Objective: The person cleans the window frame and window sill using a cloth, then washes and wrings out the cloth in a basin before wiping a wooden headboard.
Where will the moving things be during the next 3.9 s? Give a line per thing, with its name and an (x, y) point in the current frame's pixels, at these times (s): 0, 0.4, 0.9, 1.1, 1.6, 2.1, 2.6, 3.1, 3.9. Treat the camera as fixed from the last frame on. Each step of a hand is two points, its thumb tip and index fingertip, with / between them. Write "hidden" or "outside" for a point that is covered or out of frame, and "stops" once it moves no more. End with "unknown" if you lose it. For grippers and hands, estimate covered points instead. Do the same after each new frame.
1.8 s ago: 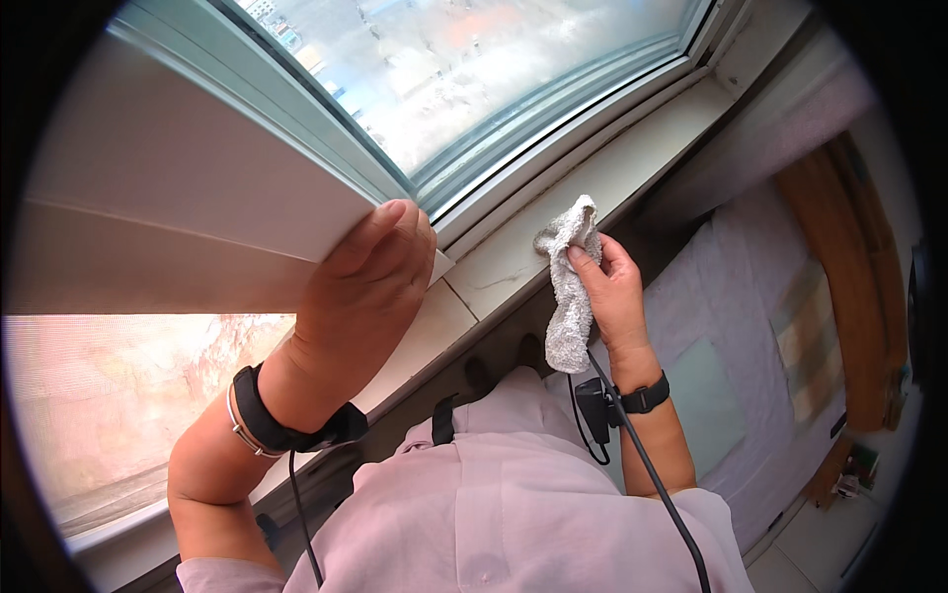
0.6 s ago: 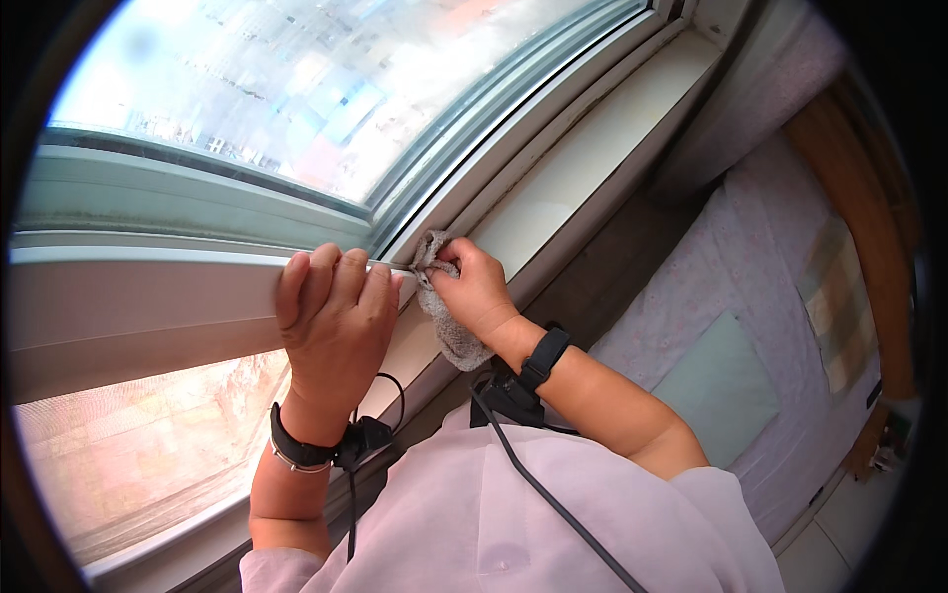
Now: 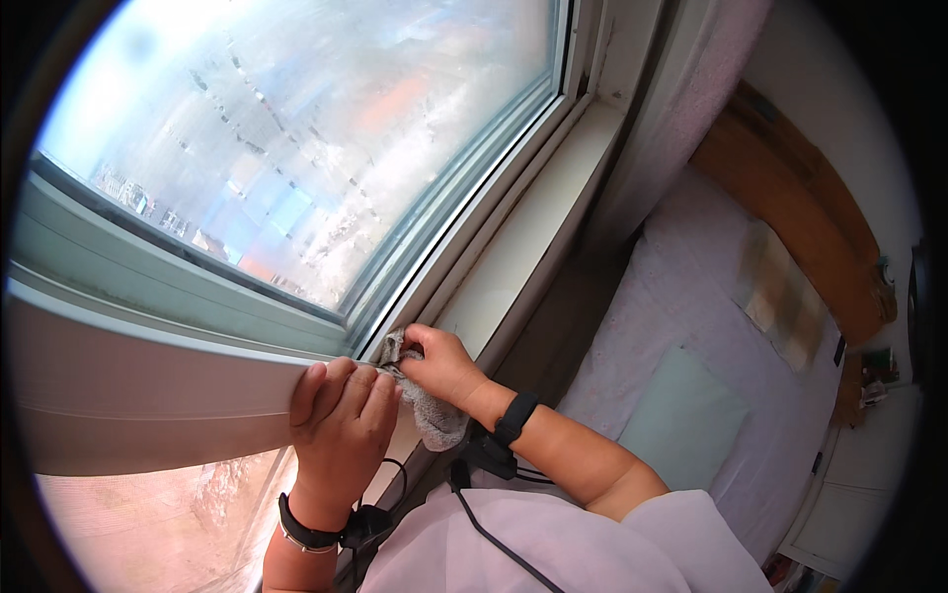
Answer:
grey-white cleaning cloth: (425, 400) (483, 254) (560, 149) (537, 158) (509, 95) (493, 155) (520, 186) (525, 134) (587, 44)
left hand: (391, 387)/(387, 387) (428, 409)/(425, 404) (446, 299)/(444, 293) (446, 287)/(442, 290) (450, 281)/(445, 284) (453, 280)/(449, 283) (455, 277)/(452, 279) (450, 284)/(443, 287) (562, 190)/(559, 167)
right hand: (405, 356)/(404, 342) (490, 213)/(499, 206) (563, 116)/(570, 114) (537, 150)/(543, 136) (504, 96)/(510, 79) (499, 124)/(510, 113) (503, 154)/(509, 148) (501, 107)/(507, 101) (574, 73)/(583, 42)

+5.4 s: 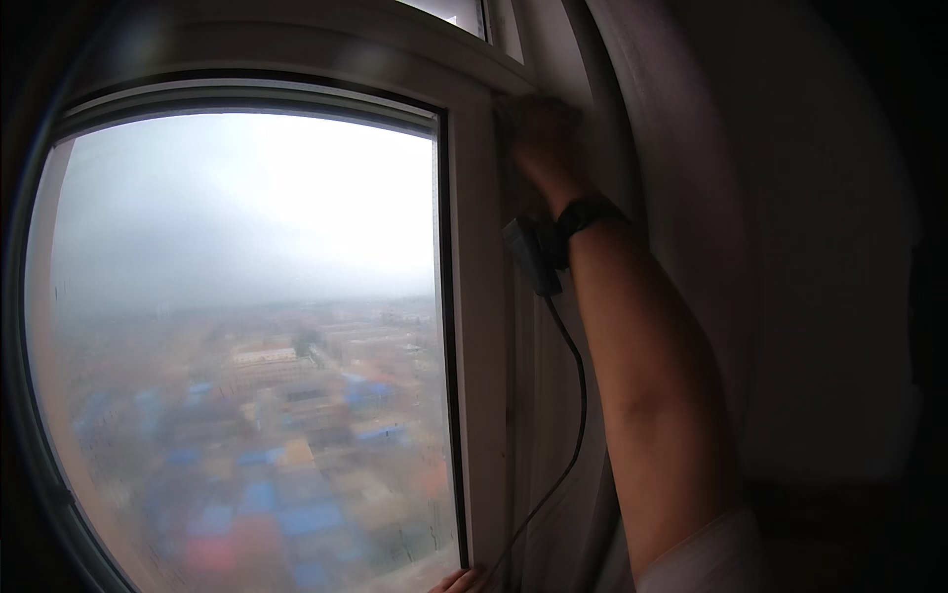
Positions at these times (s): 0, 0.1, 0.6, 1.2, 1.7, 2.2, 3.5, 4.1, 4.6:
grey-white cleaning cloth: (530, 113) (533, 125) (526, 525) (512, 581) (603, 587) outside (792, 579) outside hidden
left hand: outside/(491, 575) outside/(491, 576) outside/(490, 589) outside outside outside/(721, 583) (784, 569)/(796, 579) outside unknown
right hand: (518, 128)/(514, 99) (509, 146)/(512, 125) (529, 524)/(526, 498) outside/(520, 561) (624, 586)/(641, 552) outside/(751, 592) (799, 586)/(801, 590) unknown

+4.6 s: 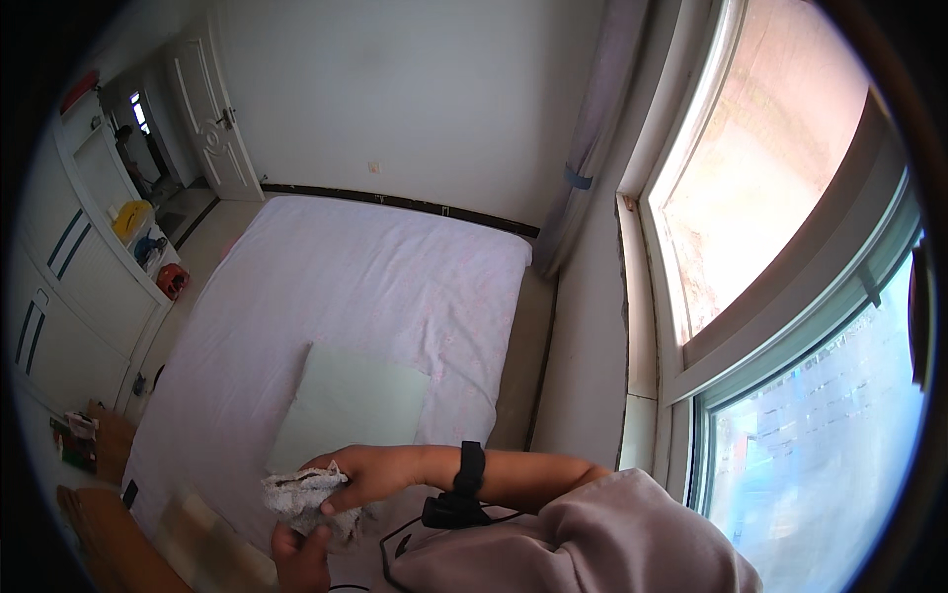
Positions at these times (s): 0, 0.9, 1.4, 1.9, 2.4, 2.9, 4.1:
grey-white cleaning cloth: (307, 497) (502, 241) (497, 210) (505, 160) (483, 154) (496, 136) (369, 116)
left hand: (319, 530)/(309, 502) (495, 247)/(496, 244) (493, 212)/(491, 215) (504, 160)/(504, 165) (483, 154)/(484, 158) (494, 137)/(494, 141) (350, 116)/(349, 120)
right hand: (331, 514)/(297, 487) (508, 238)/(496, 238) (499, 207)/(487, 213) (508, 160)/(499, 162) (488, 150)/(477, 154) (495, 134)/(489, 140) (370, 111)/(365, 119)

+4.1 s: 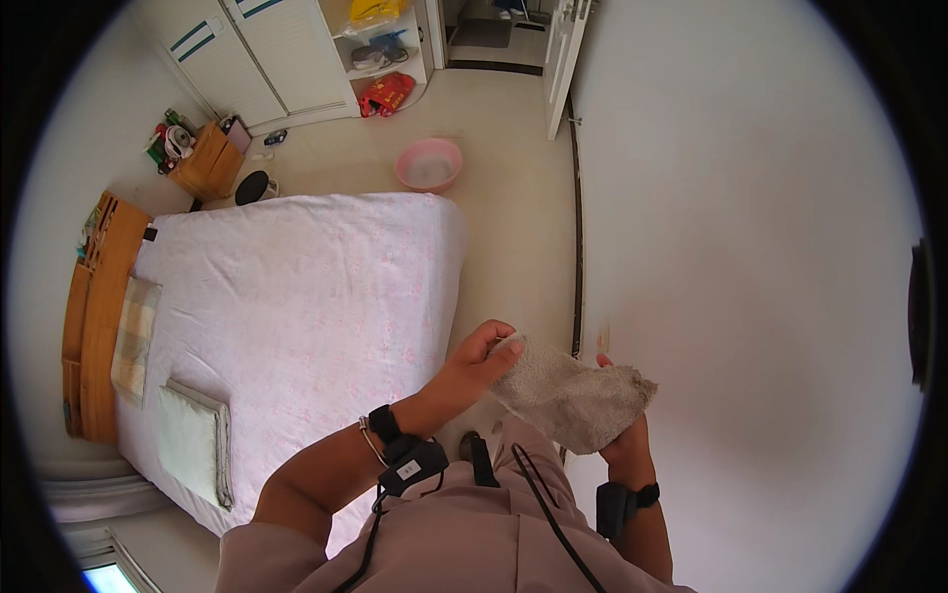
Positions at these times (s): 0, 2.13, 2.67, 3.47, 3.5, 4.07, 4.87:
grey-white cleaning cloth: (570, 397) (433, 152) (441, 188) (438, 186) (438, 186) (427, 163) (438, 183)
left hand: (521, 349)/(522, 344) (426, 158)/(420, 161) (437, 200)/(436, 189) (433, 196)/(423, 186) (433, 196)/(423, 188) (433, 162)/(428, 161) (437, 190)/(431, 191)
right hand: (622, 372)/(602, 355) (448, 144)/(448, 142) (459, 184)/(449, 183) (449, 180)/(441, 181) (448, 180)/(441, 181) (420, 162)/(418, 166) (441, 178)/(442, 181)

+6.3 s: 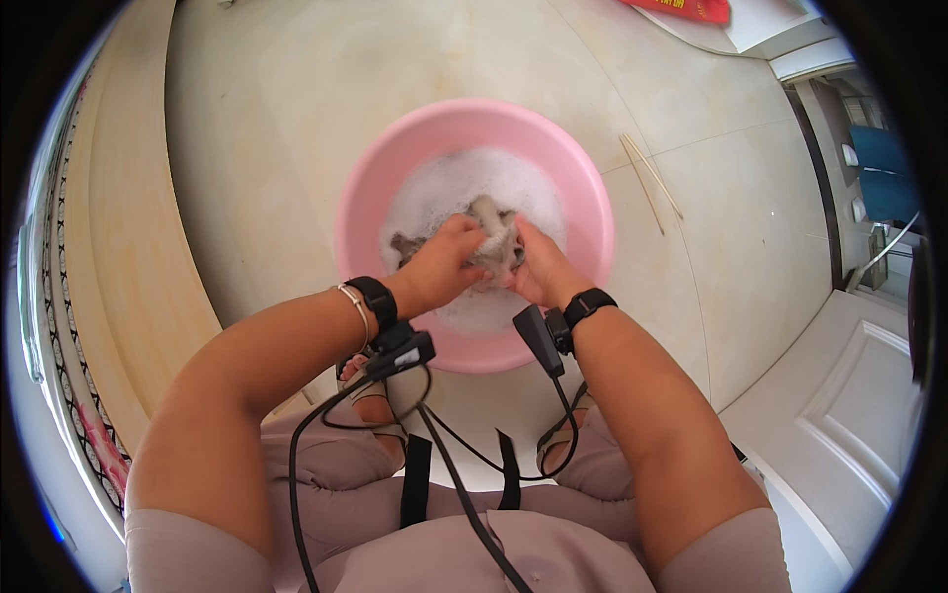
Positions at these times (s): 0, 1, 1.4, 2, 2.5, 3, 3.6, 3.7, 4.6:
grey-white cleaning cloth: (493, 240) (475, 226) (486, 251) (495, 238) (473, 251) (497, 262) (462, 240) stops
left hand: (478, 277)/(484, 248) (426, 230)/(437, 195) (458, 280)/(463, 246) (489, 241)/(495, 217) (426, 244)/(436, 213) (456, 274)/(492, 248) (438, 261)/(461, 222) (440, 264)/(449, 232) (457, 262)/(456, 243)
right hand: (508, 226)/(492, 230) (523, 253)/(525, 225) (512, 251)/(505, 230) (494, 211)/(472, 223) (502, 267)/(513, 246) (481, 240)/(479, 248) (464, 276)/(470, 254) (474, 269)/(475, 246) (480, 259)/(475, 229)

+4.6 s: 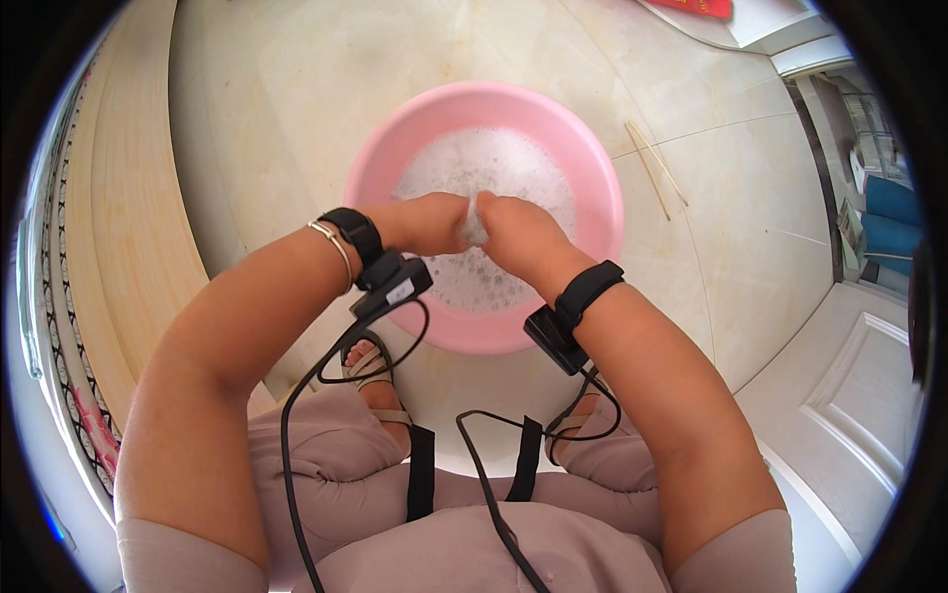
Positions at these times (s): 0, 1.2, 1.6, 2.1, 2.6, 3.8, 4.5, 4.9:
grey-white cleaning cloth: (474, 221) (481, 211) (489, 215) (501, 141) (499, 191) (493, 181) (486, 179) (508, 196)
left hand: (465, 243)/(464, 224) (457, 222)/(464, 203) (503, 254)/(478, 249) (469, 181)/(502, 105) (473, 169)/(481, 148) (506, 219)/(496, 199) (487, 192)/(514, 161) (466, 197)/(473, 190)
right hand: (489, 240)/(484, 211) (498, 223)/(493, 201) (507, 214)/(495, 187) (485, 154)/(481, 162) (464, 242)/(484, 231) (526, 184)/(506, 163) (463, 226)/(475, 226) (494, 212)/(495, 193)

